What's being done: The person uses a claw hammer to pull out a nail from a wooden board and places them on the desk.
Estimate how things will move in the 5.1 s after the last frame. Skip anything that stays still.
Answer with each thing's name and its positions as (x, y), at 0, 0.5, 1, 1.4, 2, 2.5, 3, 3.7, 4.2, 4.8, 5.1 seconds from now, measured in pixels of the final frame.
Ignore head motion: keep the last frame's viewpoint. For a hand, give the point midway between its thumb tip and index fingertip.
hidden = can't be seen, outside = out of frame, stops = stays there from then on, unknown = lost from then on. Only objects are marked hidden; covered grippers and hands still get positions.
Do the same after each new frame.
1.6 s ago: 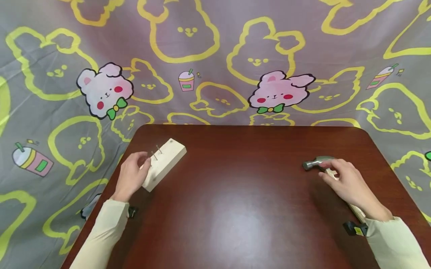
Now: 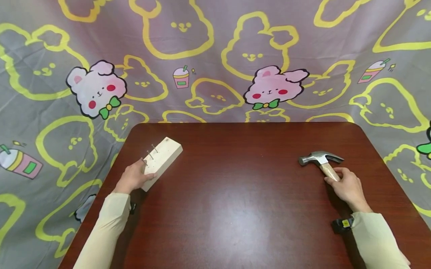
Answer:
wooden board: (159, 162) (160, 162) (161, 161) (165, 162) (177, 161) (195, 161) (214, 161) (234, 161) stops
claw hammer with wooden handle: (344, 192) (344, 188) (347, 188) (349, 189) (346, 186) (347, 186) (347, 188) (349, 189) (355, 188) (358, 190) (359, 190)
metal nail: (154, 148) (154, 148) (154, 148) (161, 148) (177, 149) (197, 150) (217, 150) (240, 150) stops
left hand: (150, 169) (149, 169) (149, 169) (152, 168) (165, 166) (184, 164) (204, 164) (224, 163) stops
right hand: (331, 173) (330, 173) (331, 173) (331, 174) (331, 173) (330, 173) (331, 173) (331, 173) (332, 172) (367, 214) (377, 228)

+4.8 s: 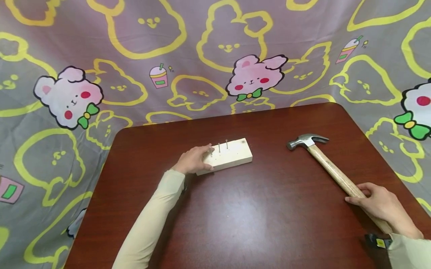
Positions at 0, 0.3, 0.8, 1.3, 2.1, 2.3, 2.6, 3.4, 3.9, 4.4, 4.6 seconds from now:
claw hammer with wooden handle: (336, 173) (337, 173) (332, 175) (317, 176) (311, 176) (311, 176) (312, 176) (311, 169) (309, 165) (301, 164) (294, 164)
left hand: (214, 158) (214, 159) (214, 159) (214, 159) (213, 157) (213, 158) (213, 157) (212, 158) (208, 144) (228, 137) (240, 140)
right hand: (354, 192) (364, 204) (352, 202) (321, 203) (303, 199) (305, 199) (307, 199) (309, 196) (308, 194) (300, 196) (294, 196)

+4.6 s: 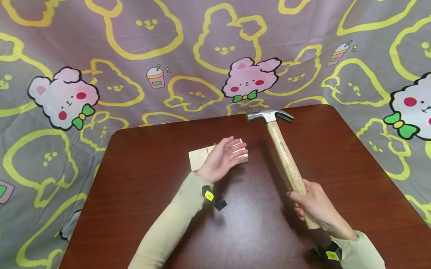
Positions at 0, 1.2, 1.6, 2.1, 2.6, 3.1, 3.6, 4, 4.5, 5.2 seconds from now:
claw hammer with wooden handle: (289, 163) (257, 173) (257, 173) (253, 171) (250, 168) (247, 158) (246, 157) (247, 159) (251, 159) (258, 160)
left hand: (236, 139) (248, 142) (248, 146) (245, 149) (237, 146) (225, 140) (219, 141) (223, 145) (227, 147) (233, 150)
right hand: (289, 194) (270, 212) (269, 210) (268, 208) (265, 194) (251, 199) (266, 167) (278, 153) (290, 149) (297, 156)

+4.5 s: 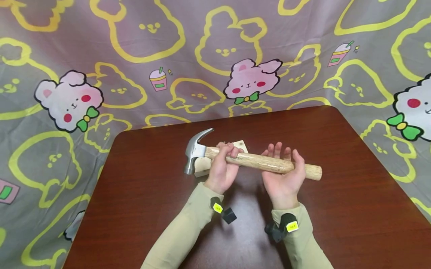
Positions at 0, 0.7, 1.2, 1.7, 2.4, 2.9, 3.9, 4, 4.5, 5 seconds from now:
claw hammer with wooden handle: (252, 161) (259, 162) (272, 163) (300, 165) (313, 169) (311, 169) (288, 144) (282, 142) (262, 127) (250, 123)
left hand: (228, 149) (234, 151) (245, 159) (220, 175) (206, 159) (208, 159) (213, 161) stops
right hand: (291, 150) (299, 158) (313, 156) (346, 158) (354, 161) (346, 160) (297, 130) (288, 125) (252, 109) (237, 104)

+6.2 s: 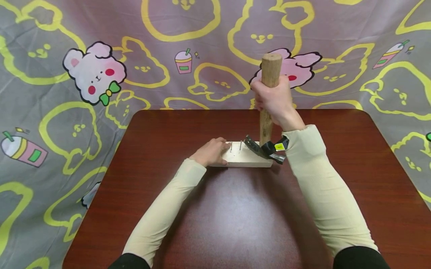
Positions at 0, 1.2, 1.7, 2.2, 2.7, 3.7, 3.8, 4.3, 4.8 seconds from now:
claw hammer with wooden handle: (268, 112) (284, 114) (284, 114) (295, 118) (294, 119) (297, 123) (298, 123) (301, 129) (305, 140)
left hand: (229, 156) (230, 153) (230, 154) (229, 155) (229, 154) (229, 153) (230, 153) (230, 153) (232, 142)
right hand: (257, 88) (280, 88) (280, 89) (305, 92) (304, 94) (305, 101) (305, 102) (308, 111) (315, 126)

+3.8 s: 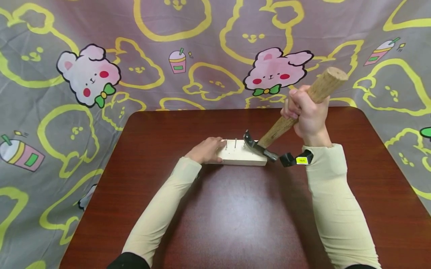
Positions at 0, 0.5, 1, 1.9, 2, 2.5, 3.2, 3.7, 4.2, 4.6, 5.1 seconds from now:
claw hammer with wooden handle: (288, 120) (291, 126) (294, 136) (307, 155) (308, 155) (307, 155) (305, 154) (305, 151) (308, 153) stops
metal nail: (247, 136) (248, 138) (245, 144) (241, 164) (241, 164) (243, 165) (242, 164) (232, 157) (197, 151) (187, 153) (185, 163)
left hand: (225, 153) (225, 152) (226, 141) (240, 168) (240, 168) (240, 171) (242, 167) (232, 161) (197, 155) (187, 159) (184, 167)
right hand: (295, 100) (298, 108) (304, 123) (319, 149) (320, 149) (318, 148) (313, 148) (310, 143) (314, 144) stops

